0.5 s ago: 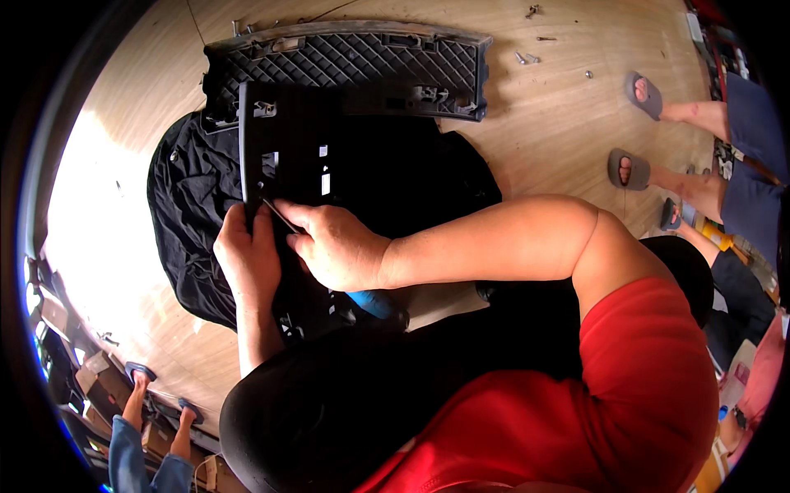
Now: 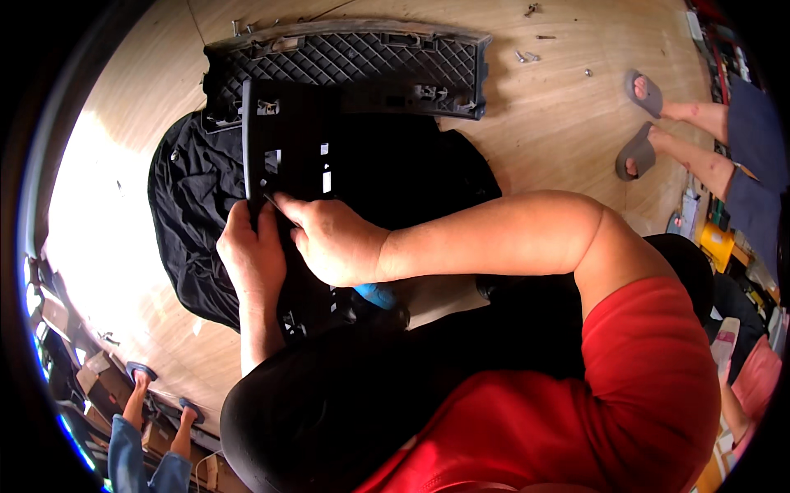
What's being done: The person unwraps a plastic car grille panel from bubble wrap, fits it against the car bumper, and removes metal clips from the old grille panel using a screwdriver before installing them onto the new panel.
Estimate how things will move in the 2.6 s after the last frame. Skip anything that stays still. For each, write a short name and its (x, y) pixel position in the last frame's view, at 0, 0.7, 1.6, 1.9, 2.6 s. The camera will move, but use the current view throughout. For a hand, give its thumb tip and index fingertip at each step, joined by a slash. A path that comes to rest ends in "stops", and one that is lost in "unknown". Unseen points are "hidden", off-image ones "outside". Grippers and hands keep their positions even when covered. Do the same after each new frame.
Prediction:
smooth black plastic grille panel: (300, 200) (303, 201) (310, 201) (301, 218) (303, 216)
blue-handled screwdriver: (327, 250) (318, 263) (306, 112) (284, 120) (306, 108)
left hand: (266, 204)/(261, 209) (263, 195)/(259, 208) (271, 192)/(268, 199) (263, 188)/(261, 190) (262, 200)/(269, 185)
right hand: (297, 232)/(279, 195) (295, 251)/(282, 214) (256, 123)/(290, 108) (249, 128)/(275, 118) (263, 109)/(294, 106)

